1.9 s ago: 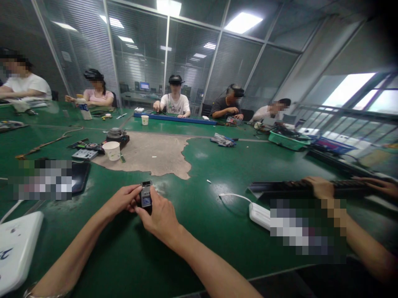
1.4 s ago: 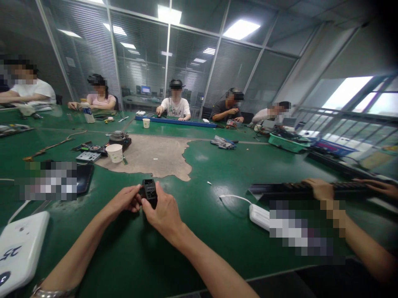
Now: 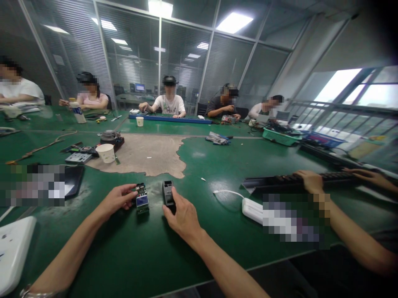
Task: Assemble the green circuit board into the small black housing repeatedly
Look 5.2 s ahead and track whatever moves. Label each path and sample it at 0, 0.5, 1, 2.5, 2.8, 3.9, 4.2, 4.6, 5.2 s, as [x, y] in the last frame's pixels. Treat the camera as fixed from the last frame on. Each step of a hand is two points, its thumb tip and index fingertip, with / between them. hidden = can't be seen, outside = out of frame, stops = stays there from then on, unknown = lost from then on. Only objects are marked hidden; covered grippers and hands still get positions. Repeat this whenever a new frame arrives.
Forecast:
small black housing: [169, 195] [142, 190] [138, 197] [168, 196] [169, 198] [137, 191] [137, 197] [138, 196] [138, 186]
left hand: [139, 192]/[139, 185] [137, 194]/[140, 187] [133, 190]/[135, 184] [137, 194]/[139, 187] [137, 194]/[139, 188] [134, 192]/[138, 188] [132, 191]/[136, 187] [136, 189]/[139, 188] [131, 187]/[137, 187]
right hand: [167, 206]/[173, 187] [138, 203]/[147, 181] [134, 211]/[143, 189] [168, 205]/[172, 187] [166, 210]/[174, 189] [133, 201]/[142, 189] [131, 210]/[142, 191] [132, 208]/[142, 195] [136, 192]/[143, 183]

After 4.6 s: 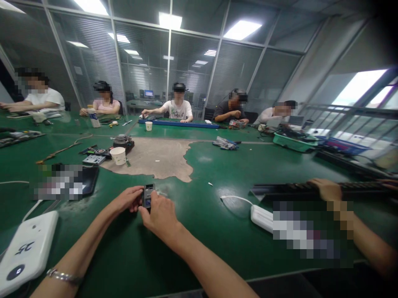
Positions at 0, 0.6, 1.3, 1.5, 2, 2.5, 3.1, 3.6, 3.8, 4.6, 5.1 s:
small black housing: [149, 197] [149, 188] [182, 202] [183, 200] [168, 189] [144, 192] [144, 197] [145, 193] [155, 186] [176, 199] [154, 188]
right hand: [142, 208]/[152, 196] [148, 193]/[154, 185] [181, 212]/[188, 194] [180, 211]/[189, 191] [166, 198]/[173, 182] [140, 205]/[150, 187] [139, 209]/[148, 189] [139, 203]/[150, 187] [151, 194]/[160, 179] [172, 210]/[181, 192] [152, 194]/[159, 183]

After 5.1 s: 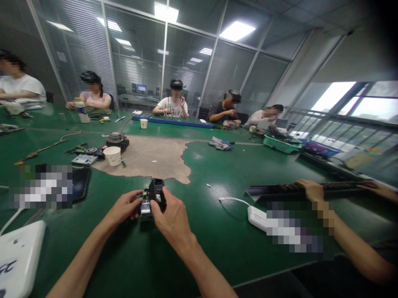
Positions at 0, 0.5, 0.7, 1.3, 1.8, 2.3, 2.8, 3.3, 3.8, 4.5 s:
small black housing: [157, 194] [148, 195] [146, 198] [146, 201] [146, 200] [146, 199] [177, 198] [180, 203] [162, 197] [145, 202]
right hand: [156, 201]/[162, 188] [142, 206]/[151, 193] [139, 212]/[150, 193] [138, 213]/[150, 199] [139, 214]/[150, 199] [141, 210]/[151, 192] [177, 204]/[182, 194] [176, 212]/[186, 194] [160, 206]/[168, 189] [140, 215]/[152, 194]

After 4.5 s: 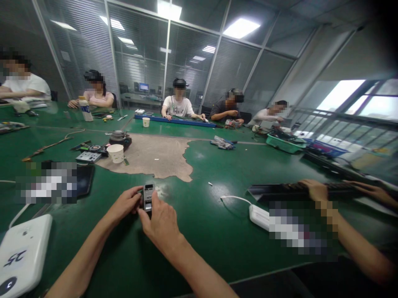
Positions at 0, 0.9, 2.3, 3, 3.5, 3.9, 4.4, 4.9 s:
small black housing: [148, 199] [150, 194] [178, 199] [149, 195] [148, 200] [148, 200] [149, 194] [180, 197]
right hand: [143, 211]/[155, 191] [146, 204]/[153, 192] [179, 209]/[185, 193] [144, 208]/[154, 192] [140, 212]/[153, 194] [141, 215]/[153, 193] [145, 207]/[154, 190] [182, 204]/[187, 190]

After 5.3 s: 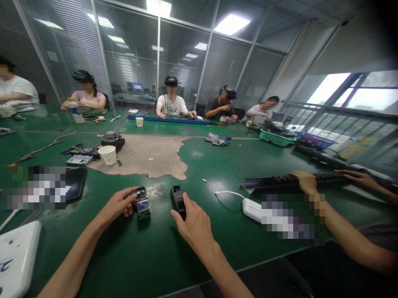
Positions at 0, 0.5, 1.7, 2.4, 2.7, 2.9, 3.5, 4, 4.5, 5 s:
small black housing: [178, 200] [166, 193] [139, 199] [151, 189] [177, 198] [180, 204] [173, 200] [142, 194] [139, 201] [139, 200]
right hand: [177, 211]/[185, 194] [166, 202]/[172, 188] [131, 213]/[144, 195] [151, 196]/[157, 181] [178, 204]/[184, 190] [182, 212]/[187, 197] [173, 208]/[179, 193] [140, 204]/[148, 189] [136, 213]/[145, 194] [135, 215]/[145, 195]

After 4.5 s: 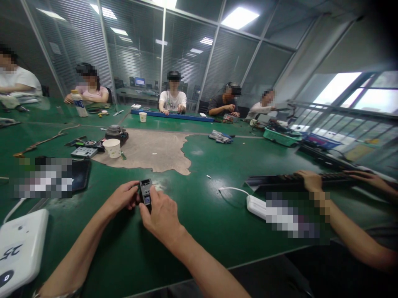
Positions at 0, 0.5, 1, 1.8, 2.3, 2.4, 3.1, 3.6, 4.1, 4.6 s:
small black housing: [146, 193] [146, 193] [146, 193] [181, 194] [185, 197] [184, 198] [157, 185] [144, 195] [145, 193] [150, 193]
right hand: [143, 205]/[152, 186] [142, 207]/[152, 188] [143, 207]/[151, 189] [183, 201]/[187, 188] [183, 209]/[192, 190] [183, 209]/[191, 191] [157, 194]/[163, 180] [143, 205]/[152, 188] [141, 206]/[150, 189] [146, 205]/[154, 187]

